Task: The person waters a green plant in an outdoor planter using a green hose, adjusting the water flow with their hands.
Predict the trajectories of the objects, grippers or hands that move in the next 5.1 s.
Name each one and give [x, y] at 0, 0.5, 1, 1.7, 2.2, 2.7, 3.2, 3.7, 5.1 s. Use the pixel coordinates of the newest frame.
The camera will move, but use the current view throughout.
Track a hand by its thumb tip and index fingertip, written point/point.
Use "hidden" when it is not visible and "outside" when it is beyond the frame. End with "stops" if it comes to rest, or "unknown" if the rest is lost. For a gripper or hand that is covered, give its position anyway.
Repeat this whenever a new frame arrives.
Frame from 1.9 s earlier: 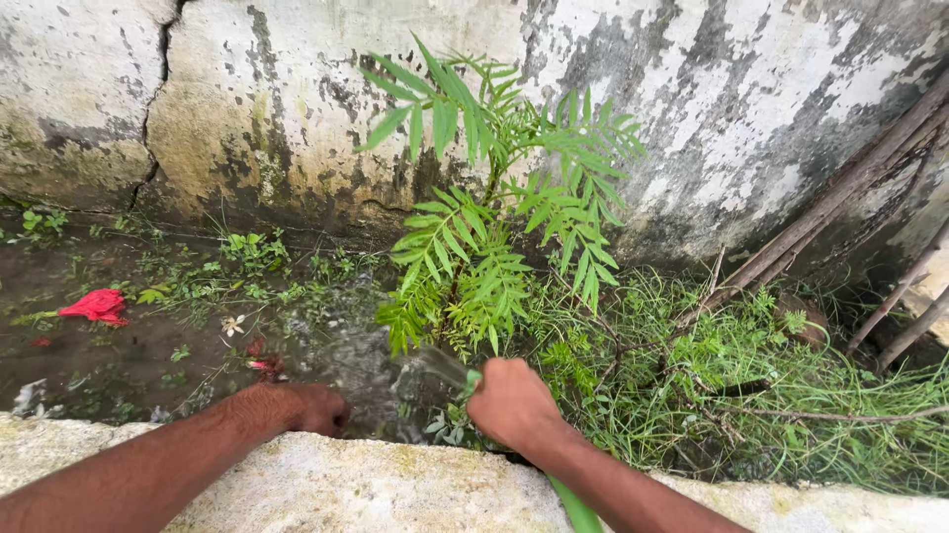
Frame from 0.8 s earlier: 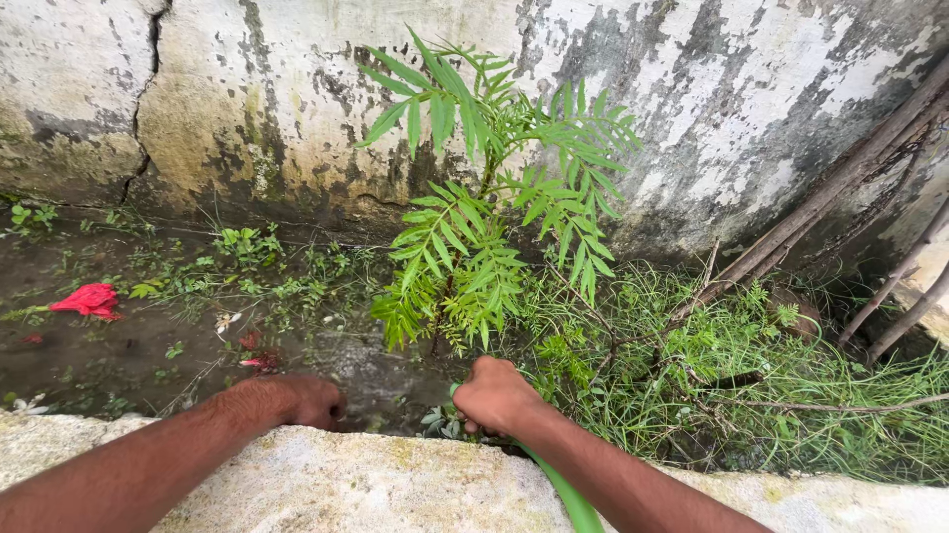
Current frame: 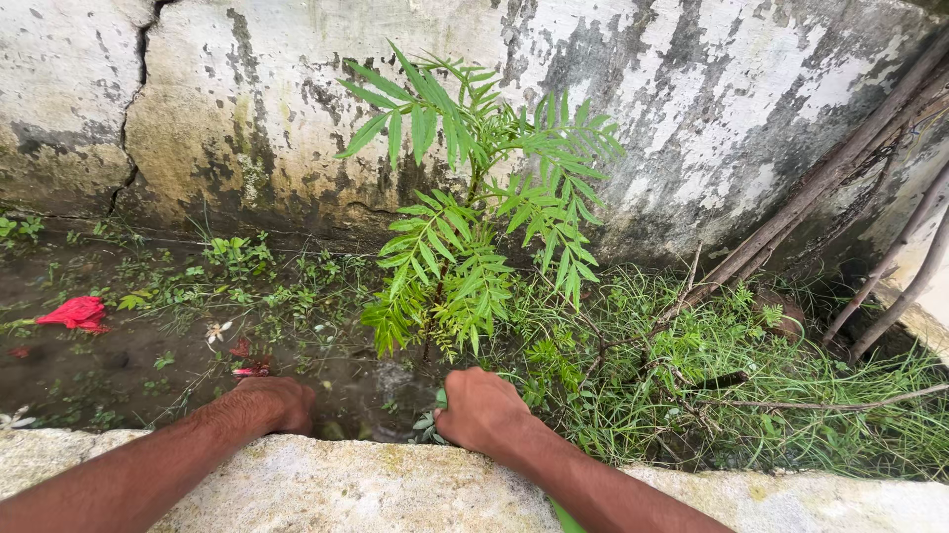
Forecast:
left hand: [303, 433]/[305, 412] [305, 427]/[300, 409] [308, 431]/[303, 409] [307, 433]/[300, 408] [305, 426]/[298, 410] [317, 448]/[338, 397] [315, 436]/[339, 375] [319, 443]/[336, 410] [319, 443]/[328, 410]
right hand: [442, 415]/[463, 415] [442, 392]/[464, 405] [459, 405]/[460, 404] stops

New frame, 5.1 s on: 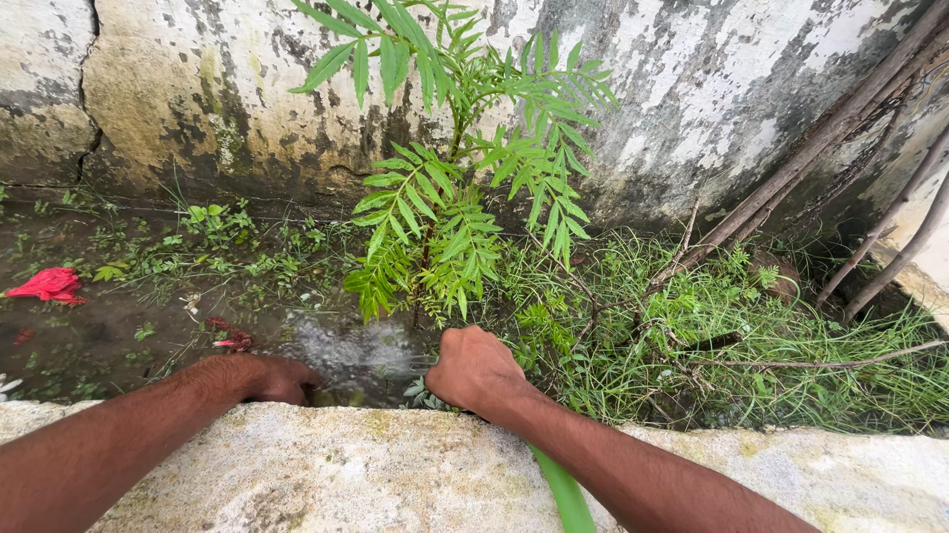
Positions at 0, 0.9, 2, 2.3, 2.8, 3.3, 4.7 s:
left hand: [309, 416]/[319, 384] [306, 415]/[315, 388] [308, 417]/[314, 388] [309, 418]/[319, 385] [310, 416]/[319, 387] [311, 418]/[326, 383] [352, 373]/[359, 371]
right hand: [446, 374]/[459, 381] [441, 376]/[458, 375] [440, 377]/[458, 378] [443, 377]/[459, 377] [442, 378]/[457, 369] [452, 398]/[468, 391] [405, 375]/[435, 364]

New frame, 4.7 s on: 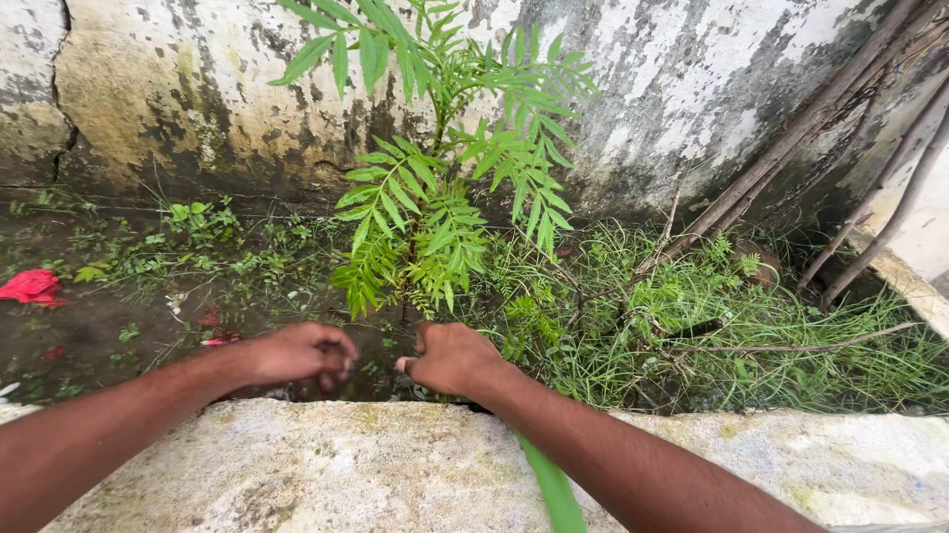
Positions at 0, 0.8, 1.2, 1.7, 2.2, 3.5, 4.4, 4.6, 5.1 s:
green garden hose: [552, 483] [560, 489] [567, 501] [560, 505] [557, 513] [557, 459] stops
left hand: [347, 368]/[354, 366] [451, 362]/[430, 380] [461, 373]/[411, 378] [455, 379]/[400, 383] [449, 383]/[397, 384] [413, 387]/[416, 393] stops
right hand: [400, 367]/[429, 357] [415, 379]/[416, 318] [394, 372]/[401, 337] [391, 367]/[392, 332] [396, 363]/[404, 351] [509, 367]/[499, 344] [494, 366]/[490, 354] [496, 367]/[491, 354] [490, 384]/[489, 369]

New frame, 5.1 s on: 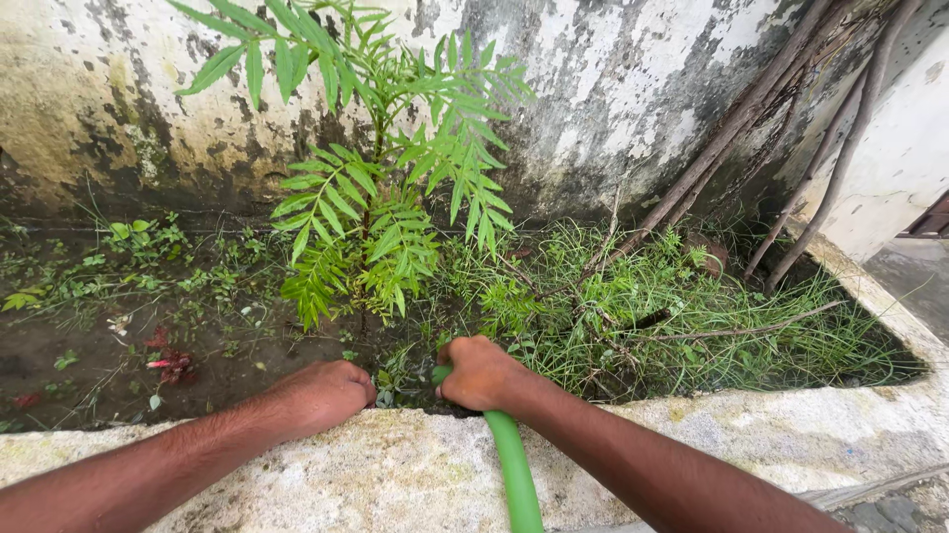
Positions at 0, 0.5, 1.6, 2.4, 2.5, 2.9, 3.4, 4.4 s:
green garden hose: [510, 456] [507, 443] [493, 442] [507, 442] [506, 443] [507, 440] [508, 447] [499, 457]
left hand: [367, 395]/[367, 404] [361, 397]/[371, 404] [340, 329]/[334, 333] [365, 329]/[343, 321] [366, 332]/[342, 318] [361, 318]/[369, 327] [363, 324]/[380, 321] [370, 351]/[380, 322]
right hand: [443, 388]/[443, 373] [452, 379]/[438, 368] [403, 344]/[400, 337] [413, 337]/[407, 333] [418, 336]/[412, 331] [412, 329]/[411, 319] [411, 340]/[415, 336] [358, 334]/[382, 317]

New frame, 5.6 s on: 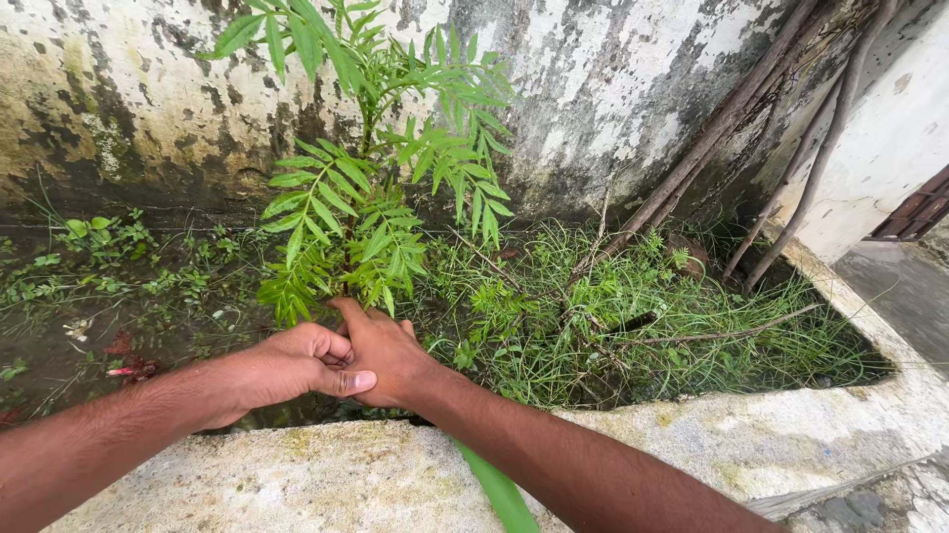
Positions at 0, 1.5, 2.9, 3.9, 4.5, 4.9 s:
green garden hose: [497, 486] [506, 492] [495, 476] [450, 472] [457, 485] [459, 482]
left hand: [375, 381]/[372, 387] [382, 388]/[380, 352] [292, 429]/[300, 421] [183, 423]/[180, 423] [85, 444]/[107, 440] [95, 432]/[104, 439]
right hand: [333, 381]/[337, 299] [334, 380]/[333, 280] [390, 392]/[399, 379] [277, 391]/[287, 367] [269, 399]/[282, 385] [245, 401]/[276, 398]

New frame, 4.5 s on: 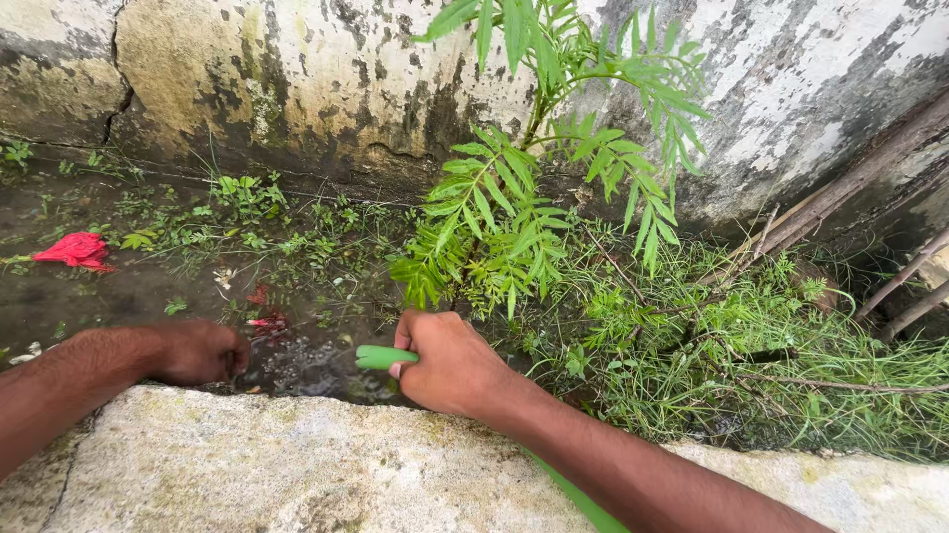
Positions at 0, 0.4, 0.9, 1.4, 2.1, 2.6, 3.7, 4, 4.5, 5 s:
green garden hose: [571, 493] [572, 490] [554, 477] stops
left hand: [222, 378]/[238, 377] [231, 369]/[237, 376] [231, 361]/[239, 365] [232, 342]/[256, 336] [237, 312]/[258, 305] [238, 354]/[260, 345] [228, 350]/[256, 353] [238, 353]/[252, 358] [246, 366]/[250, 369] [254, 351]/[256, 353]
right hand: [397, 373]/[407, 360] [376, 370]/[399, 371] [374, 360]/[400, 369] [375, 363]/[400, 371] [376, 352]/[401, 365] [377, 354]/[404, 364] [411, 360]/[408, 357] [407, 359]/[402, 360] [374, 332]/[399, 369] [372, 335]/[399, 368]

